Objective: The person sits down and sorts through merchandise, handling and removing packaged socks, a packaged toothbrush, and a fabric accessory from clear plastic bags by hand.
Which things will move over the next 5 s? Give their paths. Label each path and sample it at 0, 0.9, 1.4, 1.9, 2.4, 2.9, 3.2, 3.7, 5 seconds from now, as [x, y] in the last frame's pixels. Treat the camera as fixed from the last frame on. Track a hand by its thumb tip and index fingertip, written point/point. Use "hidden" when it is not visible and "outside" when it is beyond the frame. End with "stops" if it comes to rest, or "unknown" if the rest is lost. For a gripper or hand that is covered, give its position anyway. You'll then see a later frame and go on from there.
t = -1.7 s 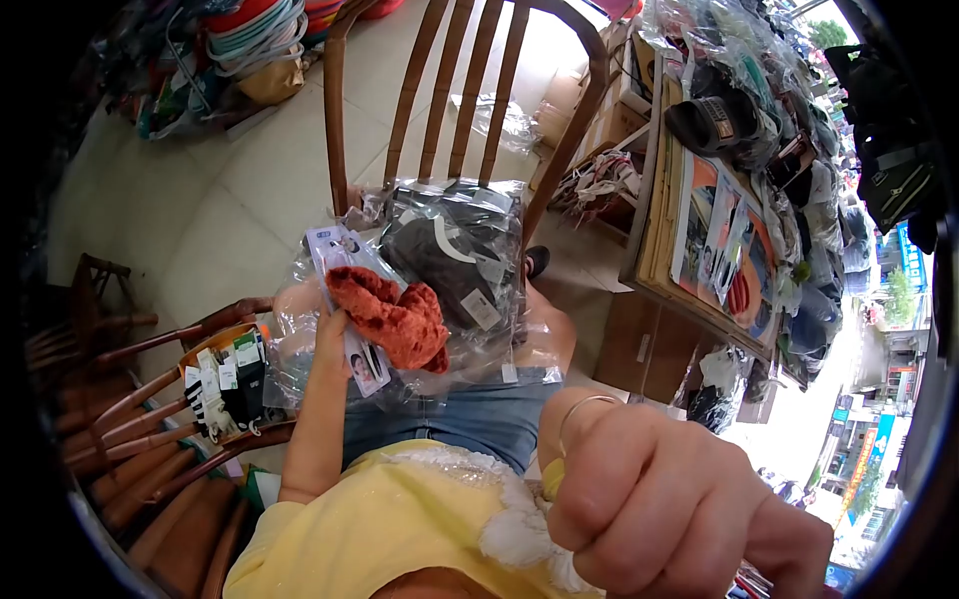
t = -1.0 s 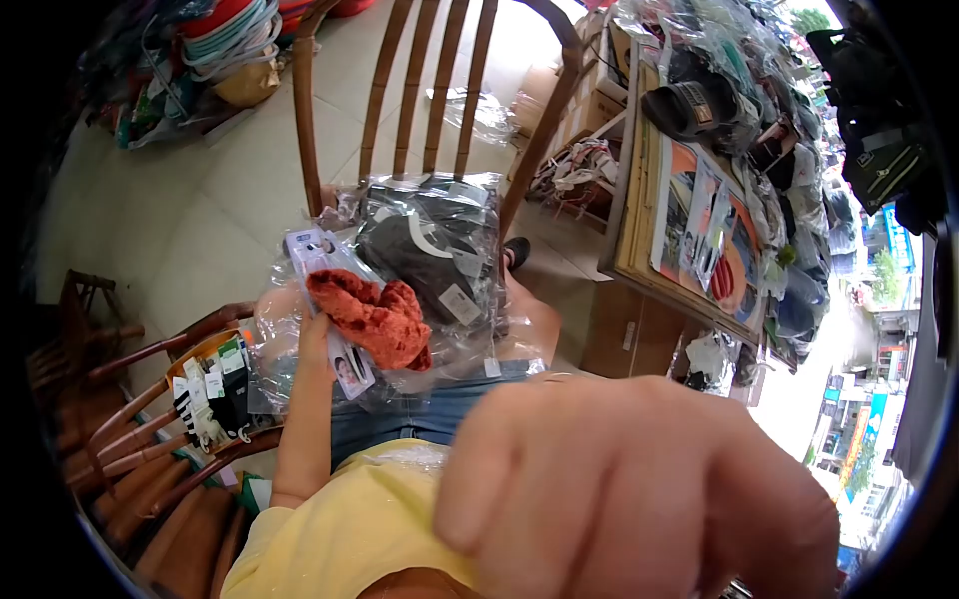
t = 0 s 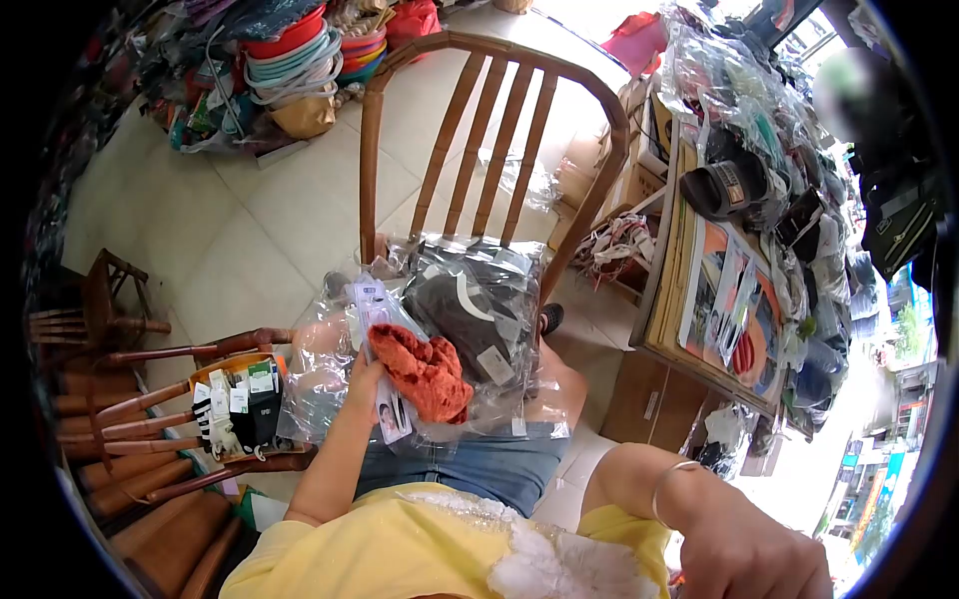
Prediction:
rust-red plush cloth: [423, 371] [421, 372] [422, 373] [422, 374] [419, 372] [405, 360] [390, 342] [403, 341] [411, 374]
lavender toothbrush pack: [378, 352] [379, 353] [378, 352] [378, 355] [381, 349] [377, 309] [366, 293] [382, 276] [363, 331]
left hand: [387, 362]/[385, 332] [386, 363]/[385, 335] [385, 363]/[383, 334] [386, 360]/[385, 333] [387, 357]/[387, 332] [376, 331]/[410, 325] [369, 340]/[404, 323] [369, 326]/[400, 309] [354, 319]/[358, 304]

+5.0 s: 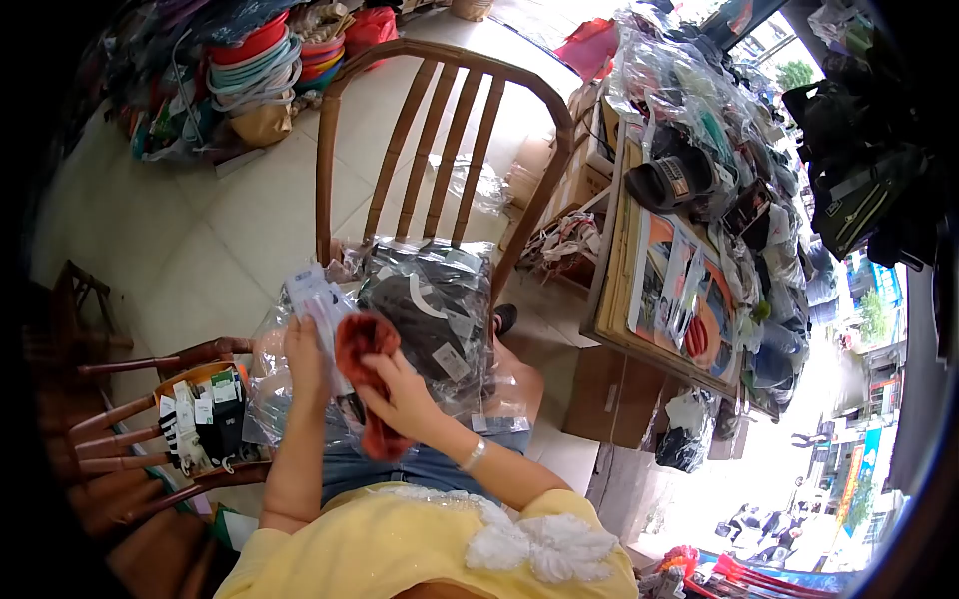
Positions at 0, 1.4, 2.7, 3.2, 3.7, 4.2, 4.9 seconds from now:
rust-red plush cloth: [369, 367] [382, 326] [369, 397] [374, 382] [365, 340] [355, 327] [424, 325]
lavender toothbrush pack: [321, 329] [365, 423] [301, 324] [320, 350] [382, 418] [373, 405] [365, 365]
left hand: [312, 318]/[316, 303] [373, 394]/[377, 362] [286, 296]/[292, 286] [306, 311]/[317, 306] [348, 338]/[368, 324] [351, 357]/[356, 336] [356, 345]/[366, 333]
right hand: [366, 390]/[366, 359] [404, 338]/[399, 306] [386, 413]/[379, 379] [385, 367]/[375, 340] [370, 349]/[362, 323] [375, 327]/[371, 297] [436, 291]/[430, 278]

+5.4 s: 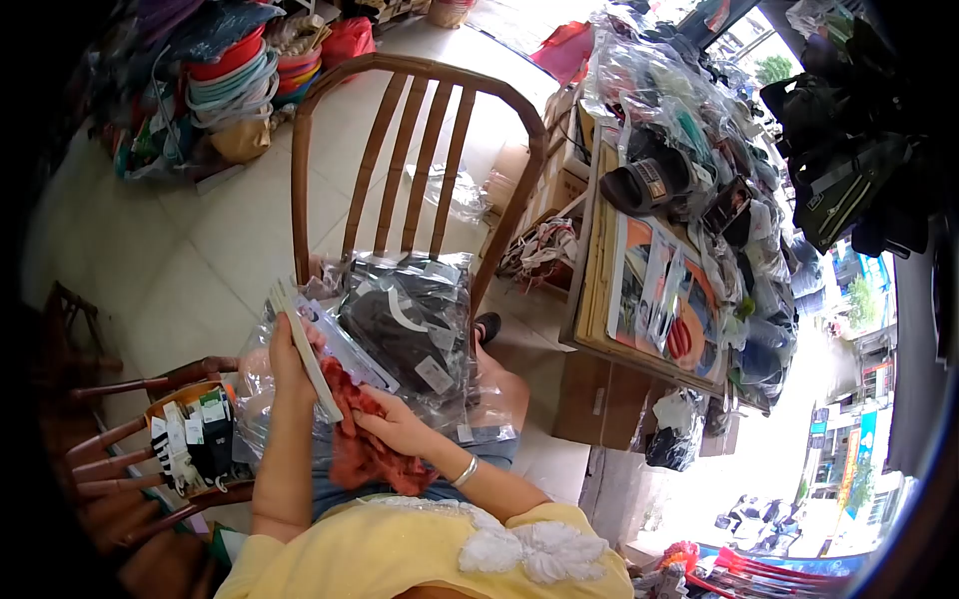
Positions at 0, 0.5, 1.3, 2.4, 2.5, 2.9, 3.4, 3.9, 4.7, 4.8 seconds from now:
rust-red plush cloth: [367, 442] [380, 350] [396, 368] [384, 368] [385, 367] [465, 353] [444, 362] [377, 337] [360, 363] [366, 361]
lavender toothbrush pack: [307, 352] [304, 345] [669, 284] hidden hidden hidden hidden [684, 310] stops
lavender toothbrush pack: [342, 344] [342, 344] [342, 344] [342, 344] [326, 343] [333, 348] [313, 339] [378, 404] [338, 376] [345, 386]
left hand: [280, 313]/[297, 327] [276, 326]/[287, 317] [289, 370]/[289, 361] [317, 367]/[307, 350] [321, 358]/[303, 338] [340, 342]/[289, 317] [321, 331]/[277, 312] [393, 396]/[363, 348] [359, 368]/[330, 320] [368, 379]/[343, 329]
right hand: [357, 419]/[348, 400] [376, 371]/[391, 326] [642, 319]/[671, 302] [388, 373]/[386, 340] [383, 372]/[382, 347] [483, 363]/[486, 345] [463, 369]/[466, 352] [374, 304]/[378, 288] [373, 373]/[371, 353] [382, 363]/[380, 345]

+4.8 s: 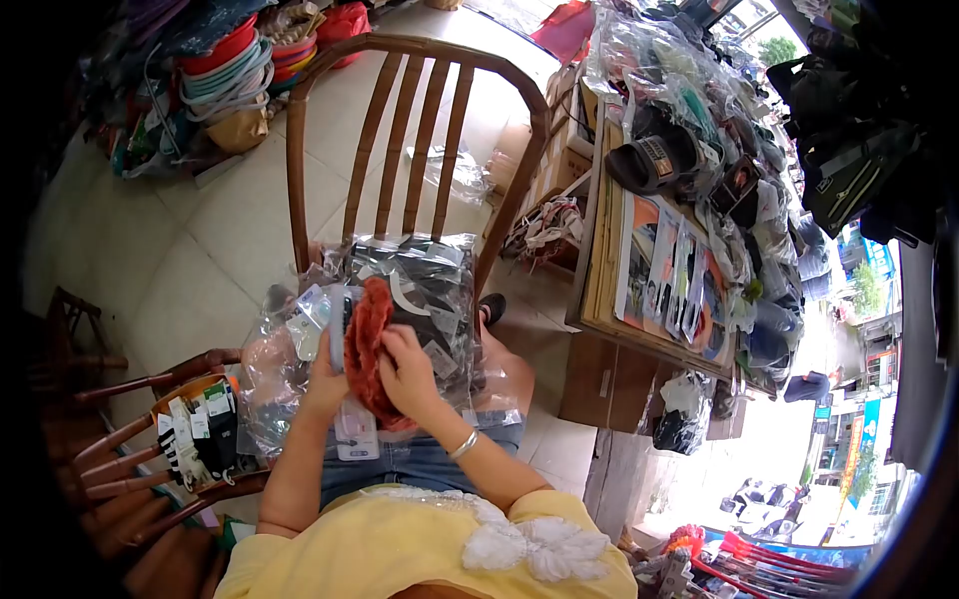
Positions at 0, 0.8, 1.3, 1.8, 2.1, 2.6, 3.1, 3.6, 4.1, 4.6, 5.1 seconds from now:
rust-red plush cloth: [367, 347] [343, 358] [336, 431] [371, 371] [405, 345] [448, 305] [390, 353] [377, 396] [343, 343] [381, 400] [400, 382]
lavender toothbrush pack: [346, 374] [313, 332] [301, 326] [294, 326] [335, 362] [387, 355] [357, 300] [318, 295] [331, 303] [305, 314] [341, 336]
left hand: [369, 367]/[342, 316] [309, 325]/[310, 308] [263, 293]/[280, 282] [261, 321]/[242, 299] [312, 381]/[308, 349] [382, 387]/[380, 363] [361, 346]/[357, 326] [319, 320]/[321, 301] [313, 319]/[337, 304] [276, 300]/[305, 280] [314, 313]/[311, 291]
right hand: [383, 350]/[380, 332] [341, 389]/[346, 353] [352, 431]/[343, 410] [367, 371]/[371, 338] [412, 361]/[406, 333] [441, 295]/[442, 276] [379, 352]/[394, 320] [371, 395]/[381, 356] [350, 379]/[339, 356] [378, 415]/[372, 392] [386, 410]/[387, 381]

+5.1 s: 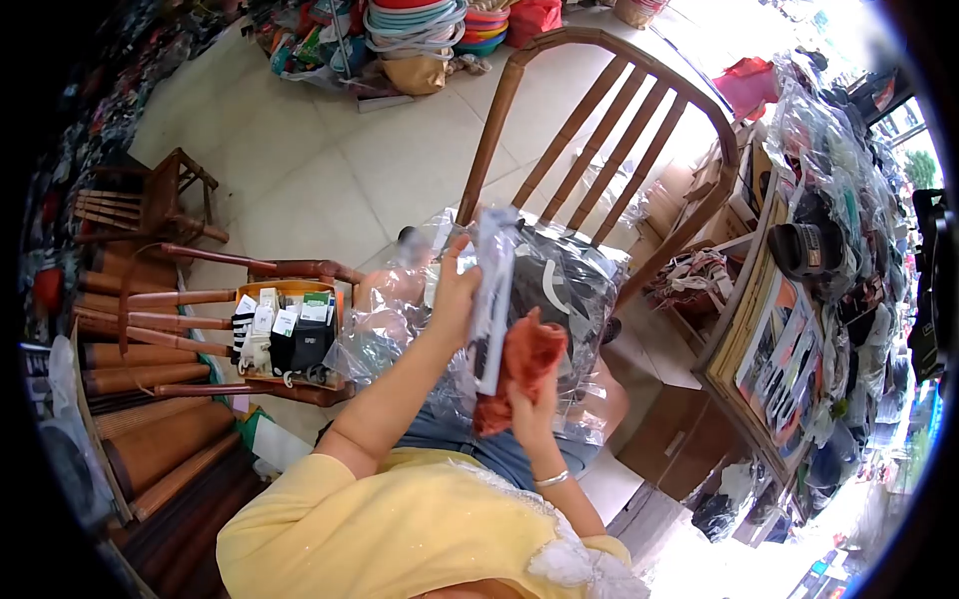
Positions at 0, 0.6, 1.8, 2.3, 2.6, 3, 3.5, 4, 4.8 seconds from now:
rust-red plush cloth: [524, 364] [539, 264] [483, 324] [516, 304] [539, 307] [547, 314] [547, 314] [547, 314] [536, 300]
lavender toothbrush pack: [491, 299] [508, 334] [496, 272] [470, 372] [412, 373] [464, 309] [773, 319] [788, 343] [782, 353]
teal toothbrush pack: [471, 278] [471, 278] [471, 278] [471, 278] [471, 278] [471, 278] [471, 278] [471, 278] [485, 305]
left hand: [480, 267]/[479, 246] [508, 349]/[516, 321] [470, 305]/[478, 286] [454, 376]/[473, 345] [386, 384]/[409, 357] [456, 324]/[460, 292] [469, 296]/[469, 270] [459, 295]/[457, 272] [465, 283]/[447, 254]
right hand: [506, 385]/[521, 358] [540, 278]/[552, 251] [506, 331]/[515, 304] [525, 292]/[537, 278] [552, 281]/[563, 277] [501, 336]/[516, 306] [741, 397]/[760, 375] [761, 389]/[783, 367] [537, 324]/[562, 296]

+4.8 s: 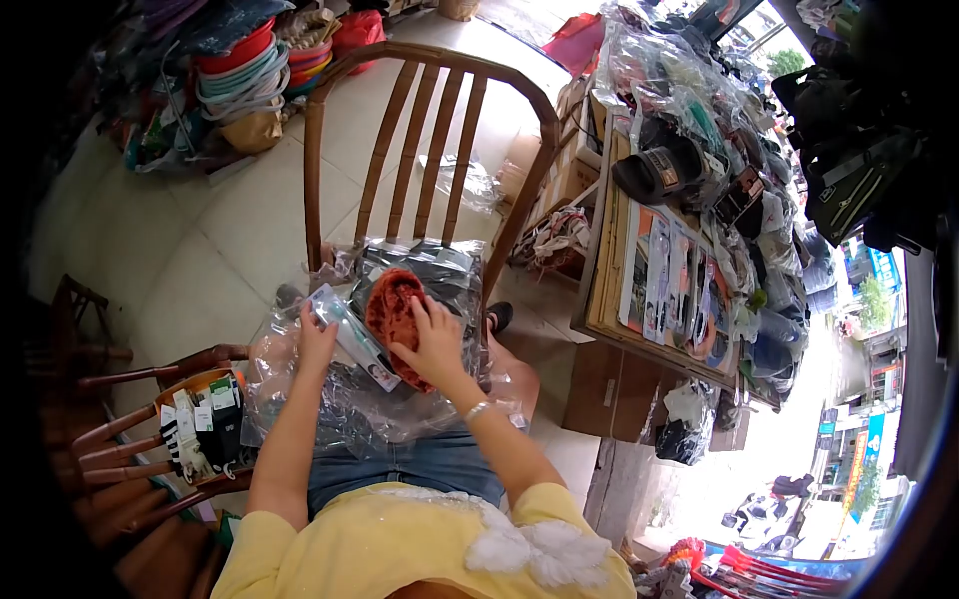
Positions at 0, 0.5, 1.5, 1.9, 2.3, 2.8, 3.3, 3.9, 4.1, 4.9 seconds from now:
rust-red plush cloth: [396, 317] [386, 321] [369, 316] [349, 347] [364, 327] [364, 354] [376, 348] [382, 337] [408, 327] [369, 372]
teal toothbrush pack: [354, 338] [330, 316] [357, 432] [313, 293] [348, 428] [343, 409] [343, 386] [345, 362] [343, 322] [294, 301]
left hand: [335, 324]/[310, 302] [349, 321]/[334, 304] [362, 354]/[366, 325] [324, 330]/[350, 318] [355, 351]/[374, 339] [361, 369]/[376, 358] [354, 349]/[380, 357] [350, 346]/[375, 340] [337, 337]/[358, 331] [297, 299]/[303, 290]
right hand: [403, 339]/[415, 306] [400, 331]/[408, 315] [371, 324]/[384, 288] [361, 382]/[358, 348] [385, 329]/[389, 294] [381, 370]/[376, 332] [389, 339]/[387, 317] [396, 322]/[392, 305] [419, 319]/[422, 303] [380, 400]/[369, 373]

